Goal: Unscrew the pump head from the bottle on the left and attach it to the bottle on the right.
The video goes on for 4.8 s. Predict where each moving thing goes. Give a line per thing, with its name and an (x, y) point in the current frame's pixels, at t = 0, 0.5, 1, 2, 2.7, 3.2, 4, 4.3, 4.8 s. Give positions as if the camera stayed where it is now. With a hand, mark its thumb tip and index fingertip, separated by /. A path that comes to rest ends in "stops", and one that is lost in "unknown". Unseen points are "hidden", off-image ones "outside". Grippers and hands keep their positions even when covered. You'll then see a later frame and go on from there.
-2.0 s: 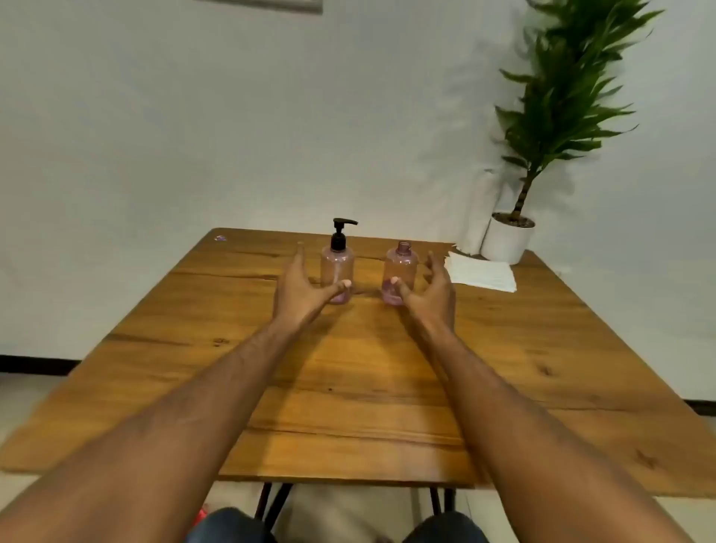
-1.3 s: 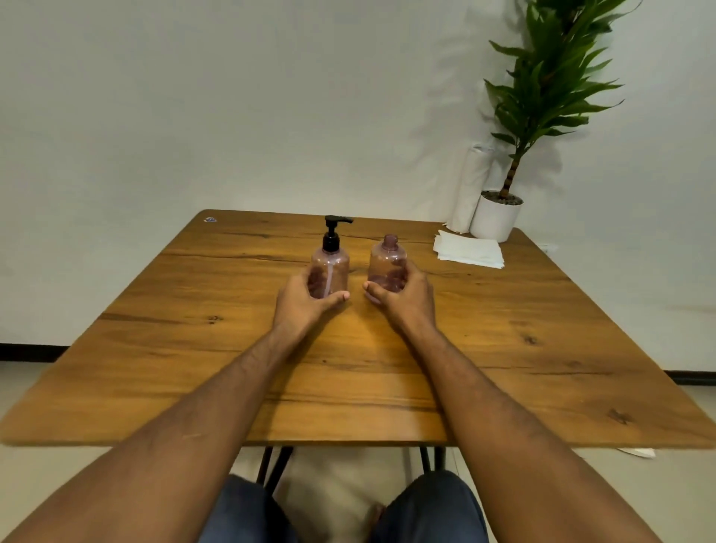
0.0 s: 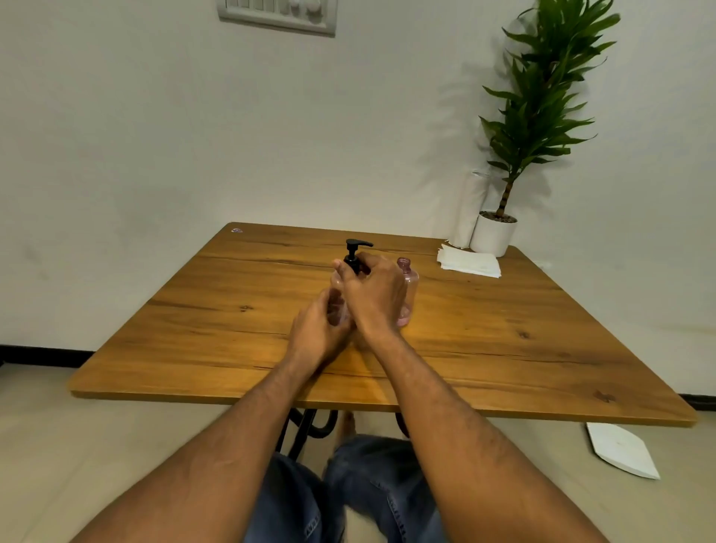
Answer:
black pump head with tube: (352, 256) (350, 255) (351, 255) (351, 254) (359, 237) (390, 196) (453, 206) (440, 204) (414, 251)
left hand: (356, 312)/(343, 290) (363, 315)/(344, 296) (362, 316)/(344, 300) (363, 316)/(343, 299) (363, 317)/(343, 298) (362, 315)/(338, 285) (413, 311)/(373, 262) (409, 310)/(381, 270) (416, 311)/(391, 271)
right hand: (337, 261)/(350, 258) (333, 260)/(363, 243) (338, 266)/(369, 238) (345, 264)/(384, 223) (352, 247)/(387, 211) (382, 200)/(405, 175) (447, 209)/(469, 184) (433, 206)/(454, 177) (406, 262)/(410, 251)

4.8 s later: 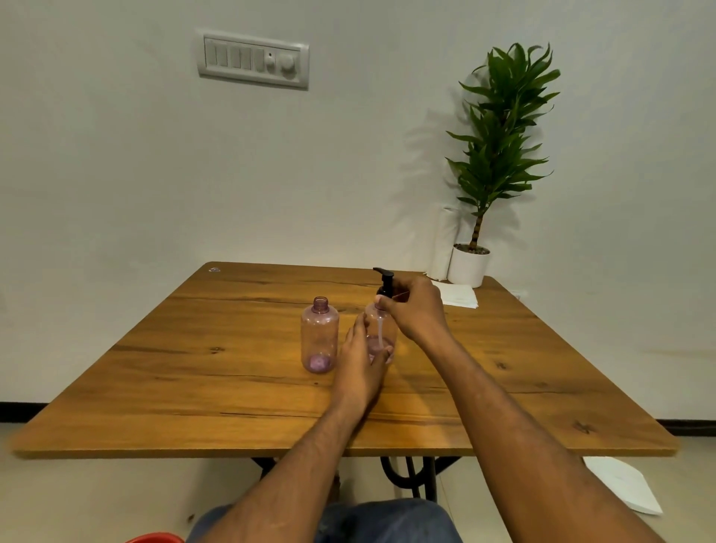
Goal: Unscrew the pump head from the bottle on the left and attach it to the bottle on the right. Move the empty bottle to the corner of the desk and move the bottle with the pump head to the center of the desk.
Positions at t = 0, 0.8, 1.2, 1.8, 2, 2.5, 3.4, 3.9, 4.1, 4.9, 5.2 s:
empty translucent pink bottle: (320, 337) (320, 337) (320, 337) (320, 337) (320, 337) (320, 337) (320, 337) (320, 337) (320, 337) (126, 351) (102, 367)
left hand: (391, 347)/(364, 306) (390, 344)/(363, 305) (389, 344)/(365, 305) (391, 341)/(366, 306) (388, 342)/(365, 306) (390, 343)/(365, 306) (386, 346)/(365, 307) (386, 346)/(360, 300) (392, 365)/(364, 304) (34, 329)/(107, 336) (28, 353)/(56, 361)
right hand: (378, 296)/(382, 285) (377, 301)/(388, 284) (384, 296)/(388, 281) (374, 300)/(398, 297) (384, 296)/(388, 287) (381, 293)/(389, 297) (375, 290)/(386, 288) (372, 286)/(379, 287) (384, 284)/(413, 270) (122, 379)/(149, 321) (95, 403)/(141, 334)

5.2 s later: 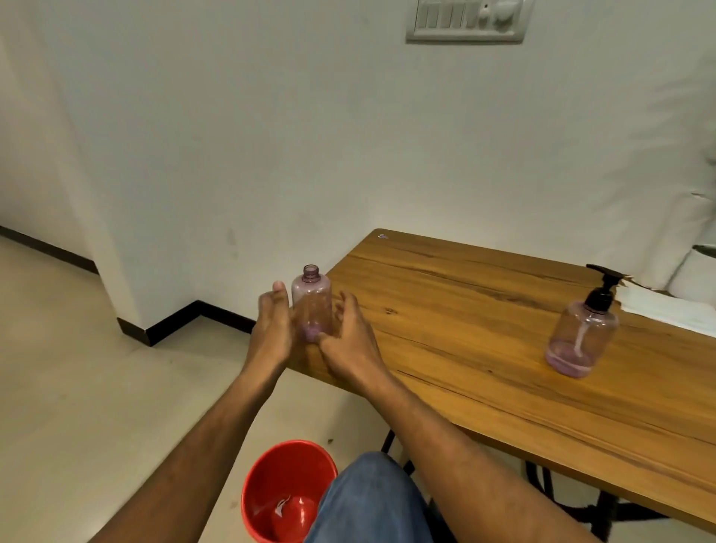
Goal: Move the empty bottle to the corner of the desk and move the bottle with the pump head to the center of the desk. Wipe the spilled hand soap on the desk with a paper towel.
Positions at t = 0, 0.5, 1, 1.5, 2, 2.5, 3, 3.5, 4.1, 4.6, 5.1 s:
black pump head with tube: (602, 293) (602, 293) (624, 298) (605, 298) (606, 297) (607, 297) (609, 296) (639, 296) outside outside outside
translucent pink bottle with soap: (581, 338) (581, 338) (591, 340) (581, 340) (579, 338) (581, 338) (590, 342) (617, 345) outside outside outside
left hand: (277, 282)/(286, 292) (456, 338)/(451, 306) (447, 350)/(434, 318) (439, 346)/(429, 336) (439, 345)/(430, 334) (440, 346)/(430, 336) (482, 346)/(476, 322) (596, 362)/(588, 319) outside (486, 320)/(496, 282) (391, 321)/(397, 307)
right hand: (309, 332)/(341, 284) (603, 277)/(701, 269) (575, 321)/(638, 272) (565, 318)/(613, 277) (563, 318)/(614, 279) (562, 320)/(617, 276) (588, 328)/(661, 294) (625, 354)/(657, 324) outside outside (660, 301)/(661, 295)

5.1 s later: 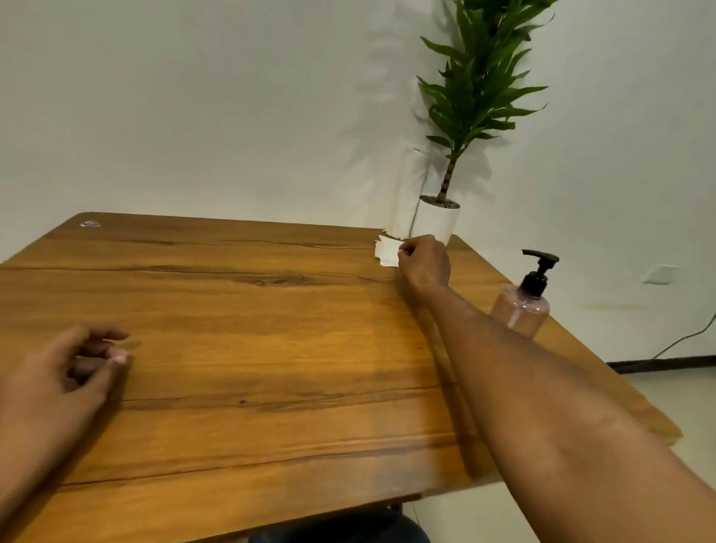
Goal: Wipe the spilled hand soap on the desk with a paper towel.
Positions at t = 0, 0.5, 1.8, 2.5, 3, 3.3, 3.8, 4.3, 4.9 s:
white paper towel sheet: (393, 251) (403, 253) (244, 333) (256, 310) (187, 385) (331, 295) (254, 280) (139, 335) (232, 317)
left hand: (108, 359)/(111, 335) (116, 359)/(129, 338) (120, 351)/(128, 334) (109, 351)/(117, 337) (99, 346)/(112, 333) (90, 344)/(104, 328) (42, 349)/(54, 328) (39, 342)/(48, 323) (54, 347)/(64, 329)
right hand: (405, 251)/(406, 246) (390, 252)/(393, 252) (259, 338)/(261, 339) (225, 320)/(228, 299) (154, 446)/(144, 387) (290, 291)/(304, 279) (224, 277)/(229, 268) (103, 360)/(70, 356) (164, 332)/(178, 329)

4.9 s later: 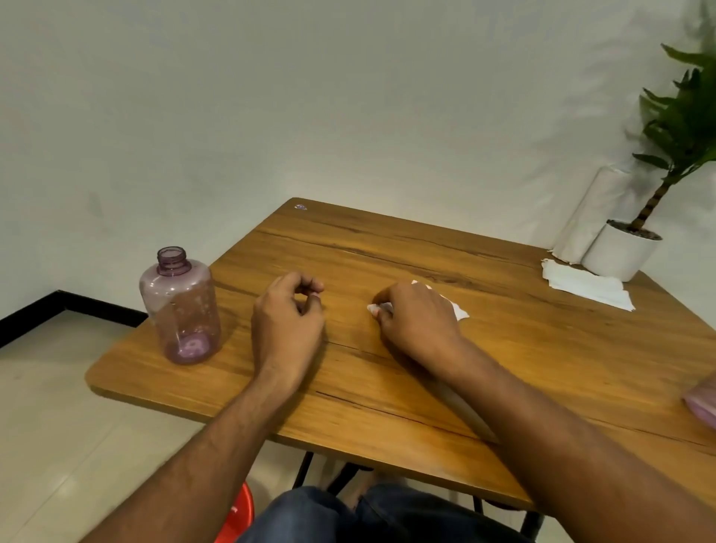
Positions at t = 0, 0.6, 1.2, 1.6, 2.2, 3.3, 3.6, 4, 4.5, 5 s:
white paper towel sheet: (423, 303) (334, 295) (359, 283) (460, 330) (502, 347) (474, 276) (424, 271) (427, 284) (495, 309) (373, 322)
left hand: (313, 293)/(322, 282) (290, 383)/(297, 381) (284, 385)/(290, 390) (286, 384)/(294, 388) (385, 370)/(365, 330) (381, 374)/(361, 326) (382, 371)/(361, 328) (382, 371)/(362, 324) (379, 373)/(360, 325) (377, 381)/(360, 339)
right hand: (371, 302)/(376, 302) (306, 317)/(294, 280) (338, 295)/(331, 272) (443, 346)/(429, 313) (476, 355)/(469, 324) (416, 271)/(415, 258) (394, 266)/(394, 249) (431, 285)/(421, 267) (509, 312)/(492, 293) (371, 328)/(346, 306)

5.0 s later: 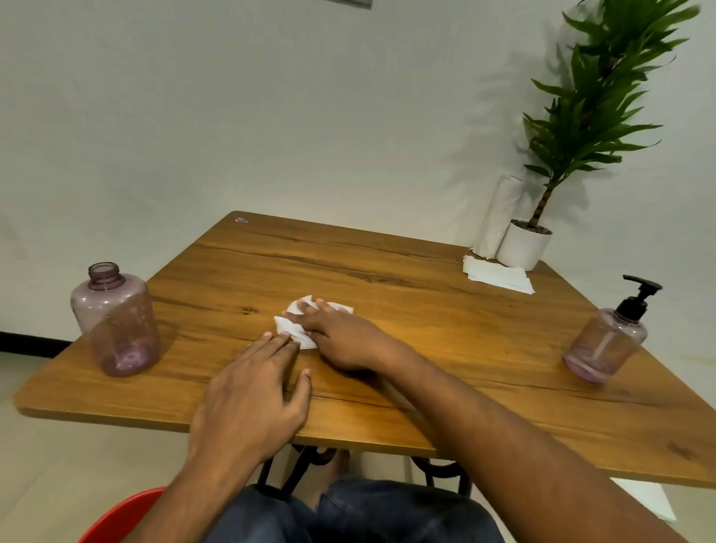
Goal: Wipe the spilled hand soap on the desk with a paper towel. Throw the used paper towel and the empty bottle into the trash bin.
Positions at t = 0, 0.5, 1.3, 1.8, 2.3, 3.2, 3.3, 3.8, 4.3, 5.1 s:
empty translucent pink bottle: (116, 322) (116, 322) (116, 322) (116, 322) (116, 322) (116, 322) (116, 322) (120, 325) outside outside
white paper towel sheet: (309, 320) (457, 335) (422, 359) (303, 402) outside outside stops
left hand: (311, 370)/(298, 336) (309, 367)/(294, 334) (295, 368)/(295, 338) (266, 421)/(264, 383) (39, 532)/(42, 524) outside/(5, 471) outside (45, 306)/(117, 301) outside (2, 539)/(50, 521)
right hand: (309, 327)/(285, 309) (459, 344)/(441, 316) (433, 357)/(417, 337) (307, 370)/(288, 361) (86, 516)/(76, 504) (87, 504)/(51, 482) (77, 480)/(35, 467) (140, 360)/(127, 294) outside (124, 530)/(144, 466)

